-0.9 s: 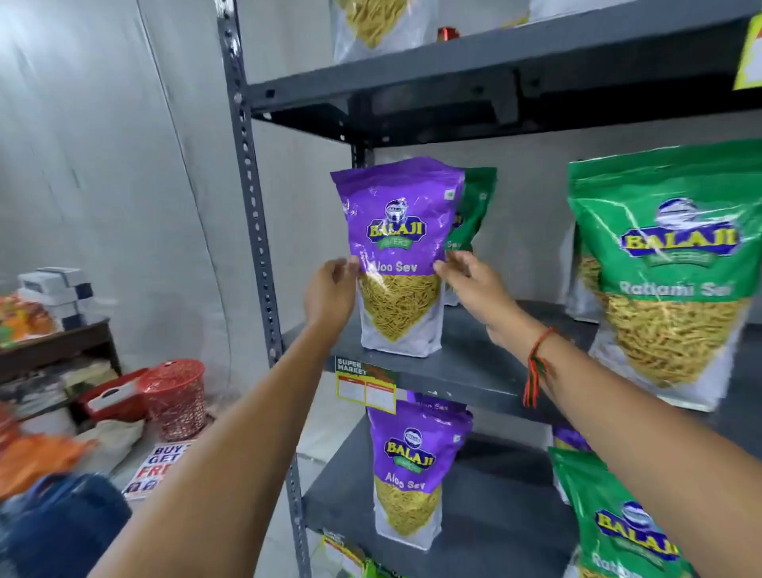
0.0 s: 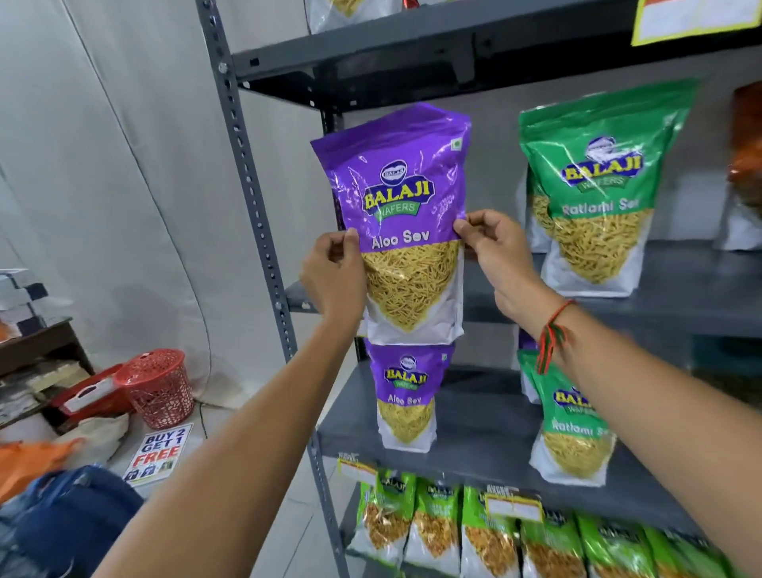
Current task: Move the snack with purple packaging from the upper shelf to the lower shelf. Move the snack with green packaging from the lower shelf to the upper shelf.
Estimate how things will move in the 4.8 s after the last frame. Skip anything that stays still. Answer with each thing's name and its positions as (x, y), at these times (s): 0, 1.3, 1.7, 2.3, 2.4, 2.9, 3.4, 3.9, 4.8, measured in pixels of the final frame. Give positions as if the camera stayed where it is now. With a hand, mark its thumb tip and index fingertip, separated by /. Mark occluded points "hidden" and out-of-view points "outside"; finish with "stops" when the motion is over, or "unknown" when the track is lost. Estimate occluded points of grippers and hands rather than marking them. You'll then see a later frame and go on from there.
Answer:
purple Aloo Sev snack bag: (402, 229) (473, 402) (473, 392) stops
green Ratlami Sev snack bag: (574, 417) (574, 417) (574, 417) (587, 428) (595, 435) (555, 380) (424, 201) (413, 211) (392, 212)
left hand: (351, 229)/(357, 237) (449, 415)/(443, 417) (538, 426)/(530, 422) (561, 422)/(554, 450) (569, 431)/(559, 455) (515, 377)/(512, 391) (389, 203)/(393, 218) (383, 206)/(386, 217) (395, 274)/(372, 248)
right hand: (456, 224)/(456, 226) (506, 398)/(499, 390) (602, 414)/(604, 408) (634, 444)/(627, 440) (644, 453)/(639, 450) (625, 406)/(618, 409) (477, 215)/(476, 217) (458, 224)/(456, 224) (405, 277)/(418, 244)

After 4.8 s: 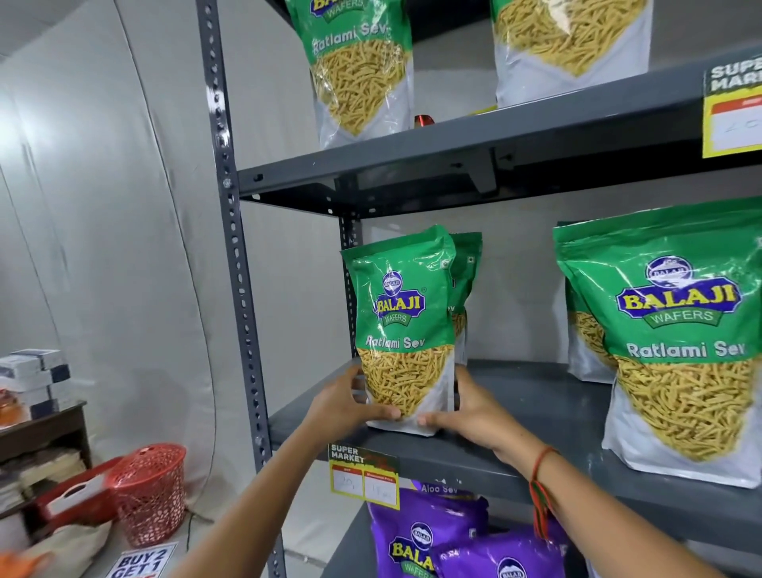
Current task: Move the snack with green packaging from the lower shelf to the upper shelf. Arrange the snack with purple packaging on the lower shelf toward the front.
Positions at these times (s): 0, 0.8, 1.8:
purple Aloo Sev snack bag: (506, 566) (506, 566) outside
left hand: (402, 414)/(376, 374) outside/(427, 546) outside
right hand: (415, 422)/(434, 373) outside/(551, 549) outside

